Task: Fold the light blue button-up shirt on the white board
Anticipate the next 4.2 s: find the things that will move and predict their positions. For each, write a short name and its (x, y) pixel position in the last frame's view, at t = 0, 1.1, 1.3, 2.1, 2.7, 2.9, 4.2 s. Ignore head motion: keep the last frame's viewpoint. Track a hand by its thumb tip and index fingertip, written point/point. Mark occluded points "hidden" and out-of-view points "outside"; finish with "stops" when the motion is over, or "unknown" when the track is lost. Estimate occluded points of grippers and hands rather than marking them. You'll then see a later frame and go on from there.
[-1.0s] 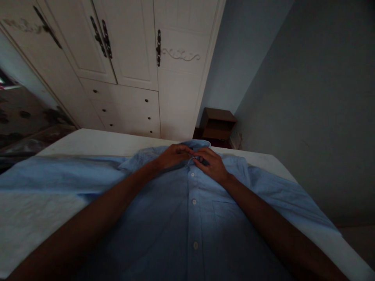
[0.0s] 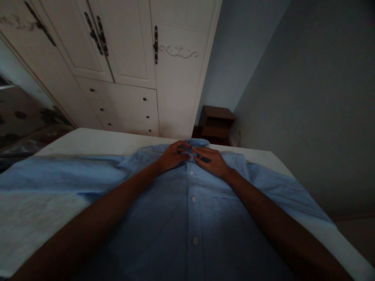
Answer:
left hand: (192, 158)/(190, 149) (191, 158)/(191, 152) (191, 159)/(191, 152) (192, 158)/(189, 152) (190, 157)/(192, 155) (189, 158)/(194, 154) (191, 159)/(194, 160)
right hand: (195, 159)/(189, 149) (193, 157)/(187, 153) (193, 155)/(187, 152) (193, 155)/(188, 155) (194, 159)/(191, 156) (194, 160)/(190, 156) (195, 161)/(192, 159)

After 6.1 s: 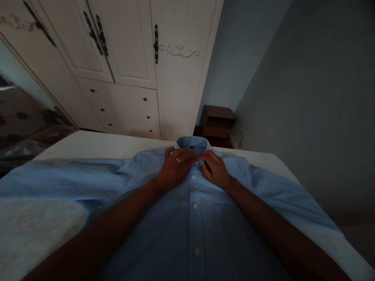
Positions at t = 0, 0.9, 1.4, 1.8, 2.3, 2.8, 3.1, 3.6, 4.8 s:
right hand: (200, 164)/(195, 162) (200, 162)/(196, 160) (200, 163)/(195, 153) (199, 163)/(195, 151) (200, 163)/(194, 151) (199, 163)/(194, 152) stops

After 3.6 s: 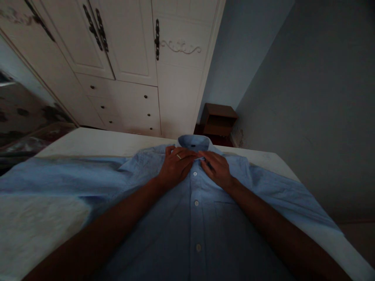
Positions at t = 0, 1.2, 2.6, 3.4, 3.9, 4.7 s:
left hand: (193, 160)/(198, 158) (193, 160)/(196, 157) (191, 156)/(193, 157) (192, 155)/(193, 158) stops
right hand: (201, 162)/(195, 152) (201, 161)/(194, 152) (195, 164)/(193, 162) (192, 158)/(195, 164) (194, 159)/(196, 162) (194, 162)/(196, 163)

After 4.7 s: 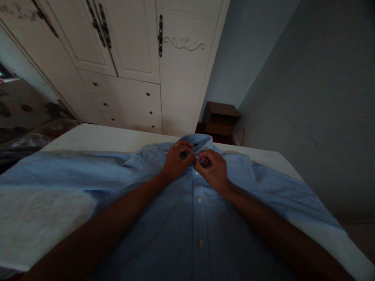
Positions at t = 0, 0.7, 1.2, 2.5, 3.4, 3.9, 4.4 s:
left hand: (193, 153)/(194, 156) (195, 156)/(194, 156) (194, 157)/(194, 156) (203, 160)/(201, 157) (200, 161)/(199, 157) (196, 161)/(194, 157) (200, 162)/(198, 152)

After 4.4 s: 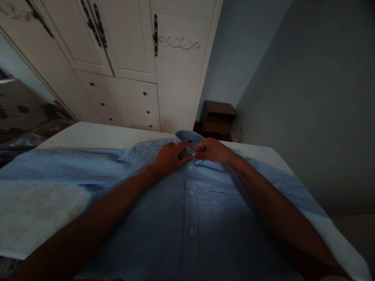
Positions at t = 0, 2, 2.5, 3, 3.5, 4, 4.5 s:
light blue button-up shirt: (192, 201) (190, 196) (189, 195) (189, 189) (190, 193) stops
left hand: (193, 157)/(191, 147) (133, 143)/(124, 152) (106, 150)/(92, 154) unknown
right hand: (195, 157)/(193, 158) (207, 136)/(205, 132) (230, 152)/(233, 154) (223, 142)/(226, 146) (207, 148)/(208, 145) (209, 139)/(205, 134) (203, 138)/(200, 139)

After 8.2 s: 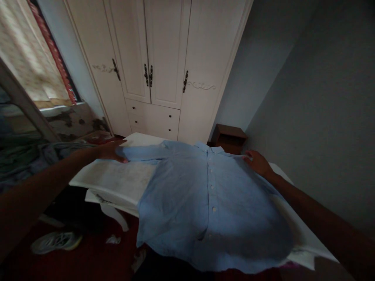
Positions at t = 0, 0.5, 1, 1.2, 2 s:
left hand: (126, 162)/(126, 142) (114, 137)/(116, 137) (110, 163)/(111, 153) (107, 162)/(110, 154) (100, 136)/(103, 138)
right hand: (244, 156)/(243, 154) (178, 160)/(174, 154) (147, 156)/(147, 151) (157, 151)/(155, 144) (144, 151)/(147, 153)

